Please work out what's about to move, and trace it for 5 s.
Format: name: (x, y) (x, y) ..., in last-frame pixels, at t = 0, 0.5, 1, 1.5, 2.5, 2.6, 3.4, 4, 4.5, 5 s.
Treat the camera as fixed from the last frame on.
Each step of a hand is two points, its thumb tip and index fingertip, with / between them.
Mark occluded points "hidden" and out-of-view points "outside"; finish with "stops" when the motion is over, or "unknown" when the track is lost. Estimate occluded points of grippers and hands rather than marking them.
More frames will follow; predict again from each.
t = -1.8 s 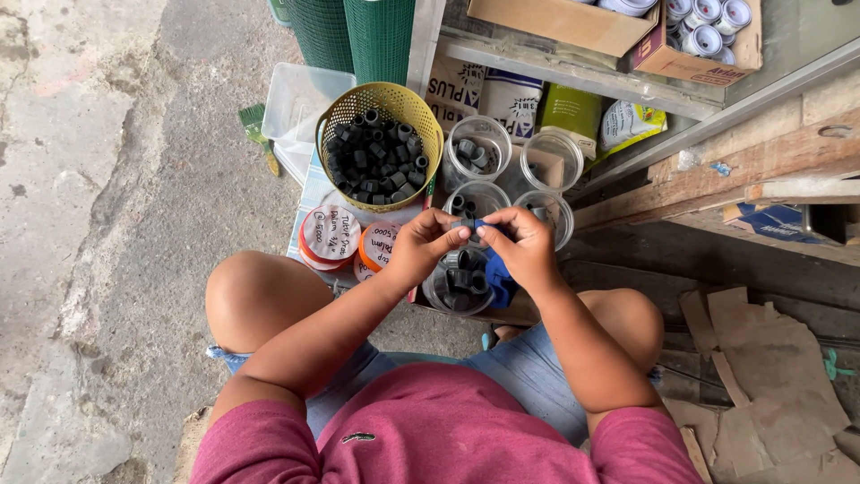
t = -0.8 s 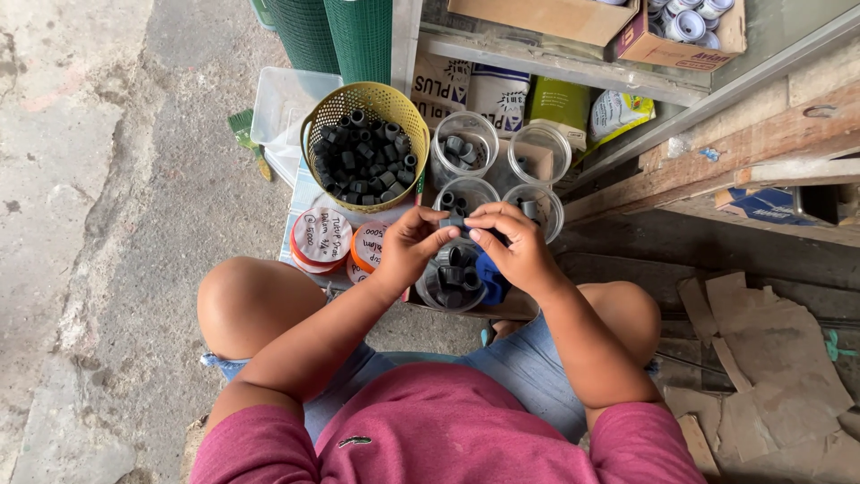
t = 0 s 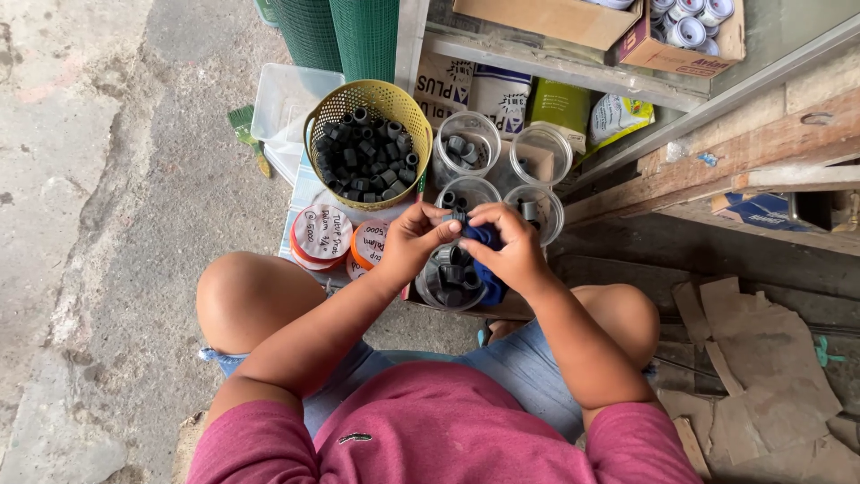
left hand: (460, 225)/(451, 214) (461, 240)/(454, 222) (468, 240)/(476, 229) (461, 235)/(456, 215) (459, 234)/(459, 211) (460, 236)/(460, 211) (456, 226)/(455, 210) (457, 233)/(457, 212) (452, 228)/(447, 196) (461, 237)/(465, 215)
right hand: (461, 241)/(474, 224) (477, 232)/(497, 241) (477, 235)/(496, 231) (469, 237)/(489, 246) (470, 240)/(482, 221) (471, 236)/(480, 225) (466, 234)/(472, 227) (477, 228)/(472, 230) (473, 228)/(470, 227) (479, 229)/(467, 234)

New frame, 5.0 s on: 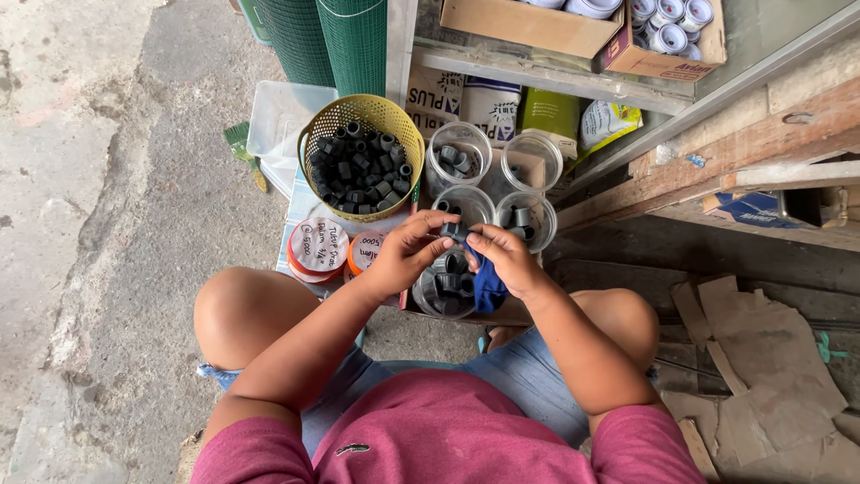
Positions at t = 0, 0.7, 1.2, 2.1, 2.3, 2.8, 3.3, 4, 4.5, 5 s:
dark grey pipe fitting: (454, 233) (454, 232) (451, 230) (455, 227) (451, 225) (450, 225) (435, 210) (446, 230) (451, 238) (458, 237)
left hand: (454, 243)/(458, 220) (457, 241)/(456, 221) (457, 241)/(452, 221) (452, 243)/(442, 209) (447, 233)/(442, 222) (452, 236)/(441, 201) (430, 217)/(424, 191) (453, 240)/(446, 218) (456, 251)/(450, 230) (453, 251)/(447, 228)
right hand: (473, 234)/(461, 240) (471, 237)/(462, 244) (468, 236)/(461, 240) (471, 234)/(469, 234) (464, 238)/(464, 232) (466, 234)/(466, 232) (477, 231)/(470, 236) (471, 231)/(472, 228) (470, 233)/(473, 239) (496, 227)/(492, 224)

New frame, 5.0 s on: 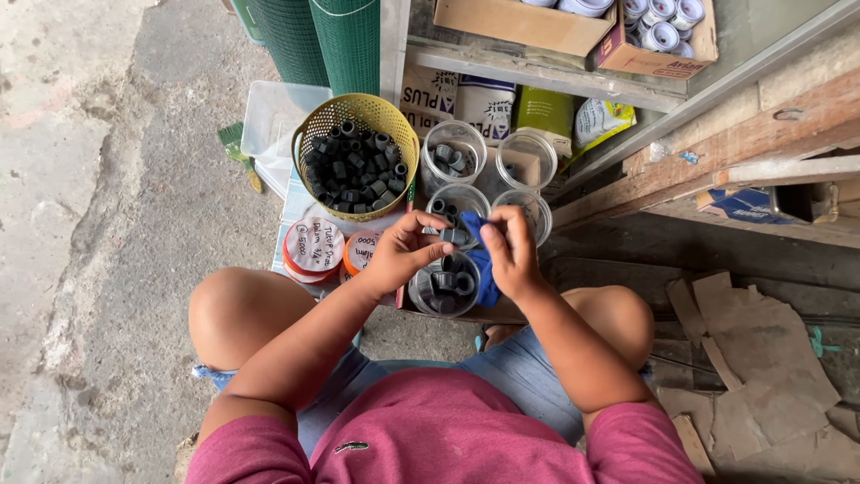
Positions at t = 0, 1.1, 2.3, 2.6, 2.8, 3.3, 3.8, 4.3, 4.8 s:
left hand: (450, 251)/(443, 227) (458, 256)/(452, 245) (453, 245)/(447, 217) (453, 252)/(447, 231) (451, 243)/(447, 222) (452, 244)/(437, 215) (443, 240)/(440, 218) (438, 237)/(444, 221) (452, 248)/(443, 217)
right hand: (492, 226)/(488, 223) (463, 231)/(469, 224) (468, 228)/(471, 220) (470, 222)/(476, 217) (462, 230)/(465, 222) (464, 230)/(468, 224) (477, 228)/(472, 217) (467, 234)/(466, 230) (461, 245)/(459, 239)

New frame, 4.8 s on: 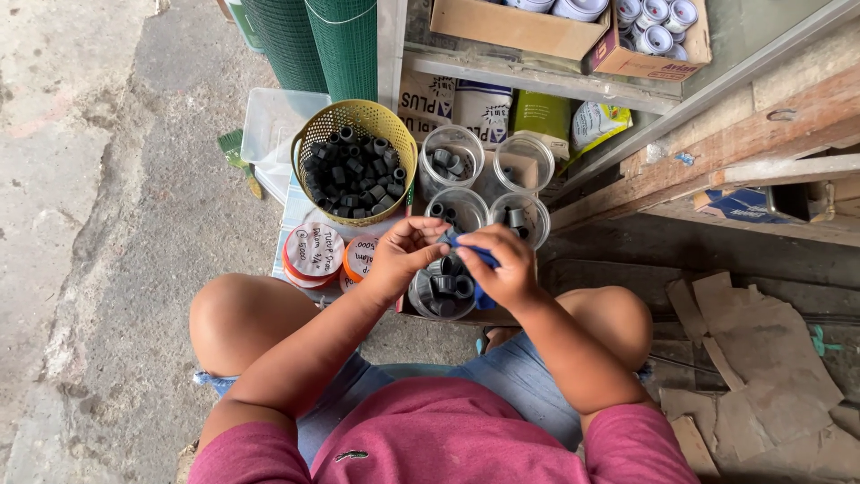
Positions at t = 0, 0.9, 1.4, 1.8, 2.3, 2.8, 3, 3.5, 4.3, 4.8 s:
left hand: (452, 251)/(442, 220) (448, 248)/(429, 225) (446, 249)/(438, 219) (441, 239)/(441, 225) (442, 242)/(445, 230) (442, 240)/(451, 226) (437, 235)/(444, 212) (436, 237)/(438, 209) (456, 250)/(452, 225) (444, 242)/(438, 211)
right hand: (460, 247)/(457, 242) (473, 243)/(472, 242) (472, 239)/(467, 234) (463, 240)/(462, 237) (460, 241)/(458, 238) (473, 229)/(471, 226) (476, 236)/(476, 230) (477, 233)/(478, 224) (469, 243)/(473, 228) (448, 258)/(458, 235)

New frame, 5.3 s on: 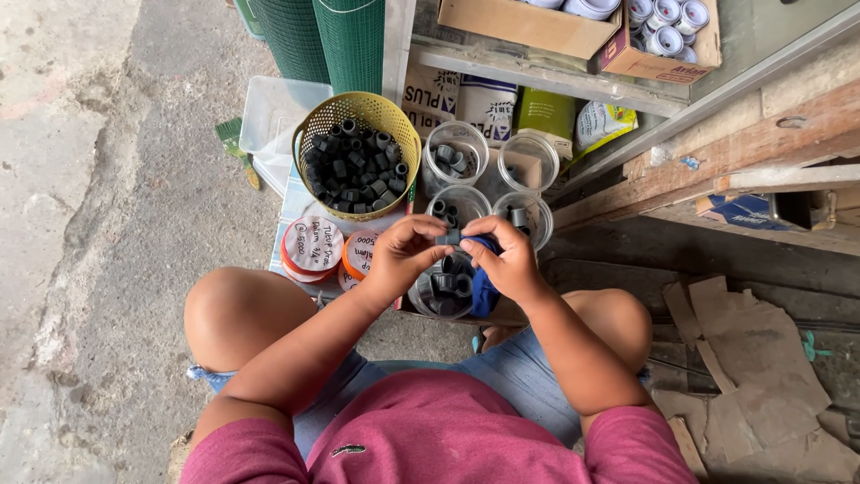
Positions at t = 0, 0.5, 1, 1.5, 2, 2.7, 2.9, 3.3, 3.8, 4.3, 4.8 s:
blue cloth: (482, 278) (484, 281) (486, 281) (490, 281) (481, 267) (469, 260) (468, 264) (468, 270) (484, 267) (489, 296) (487, 293)
dark grey pipe fitting: (449, 238) (451, 233) (454, 236) (454, 239) (445, 185) hidden hidden hidden hidden hidden hidden
dark grey pipe fitting: hidden hidden hidden hidden hidden hidden hidden hidden (424, 193) (449, 238) (466, 240)
left hand: (456, 251)/(445, 235) (452, 253)/(434, 206) (456, 249)/(450, 218) (455, 252)/(446, 223) (449, 196)/(440, 180) (444, 118)/(440, 102) (351, 146)/(347, 131) (349, 164)/(354, 161) (422, 194)/(421, 182) (455, 253)/(449, 227) (473, 252)/(469, 226)
right hand: (464, 241)/(465, 232) (465, 239)/(478, 232) (470, 239)/(470, 225) (477, 225)/(473, 219) (461, 261)/(457, 257) (469, 270)/(465, 250) (458, 261)/(447, 251) (460, 253)/(446, 245) (489, 229)/(483, 220) (489, 247)/(486, 241) (482, 251)/(480, 244)

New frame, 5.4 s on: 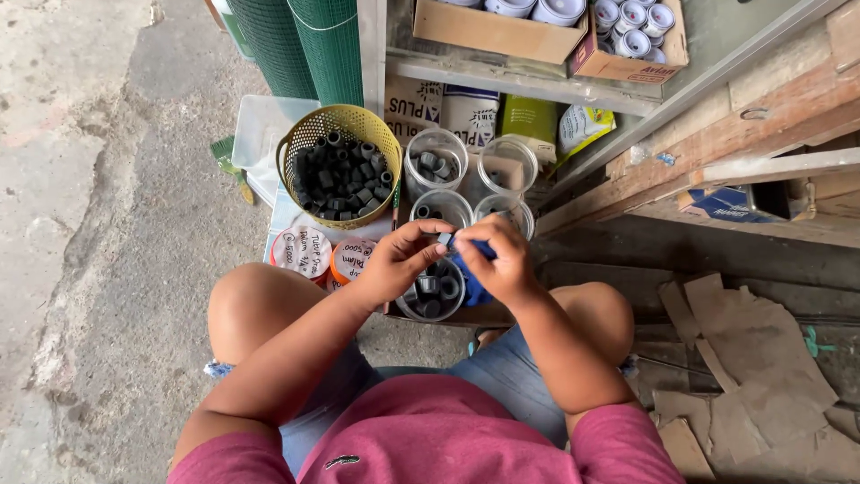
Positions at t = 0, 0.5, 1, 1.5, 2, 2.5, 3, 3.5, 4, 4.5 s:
left hand: (443, 244)/(451, 223) (449, 262)/(445, 232) (450, 259)/(447, 233) (437, 244)/(447, 226) (439, 247)/(450, 230) (438, 242)/(448, 229) (434, 240)/(446, 227) (442, 250)/(445, 232) (446, 257)/(445, 226) (437, 251)/(444, 228)

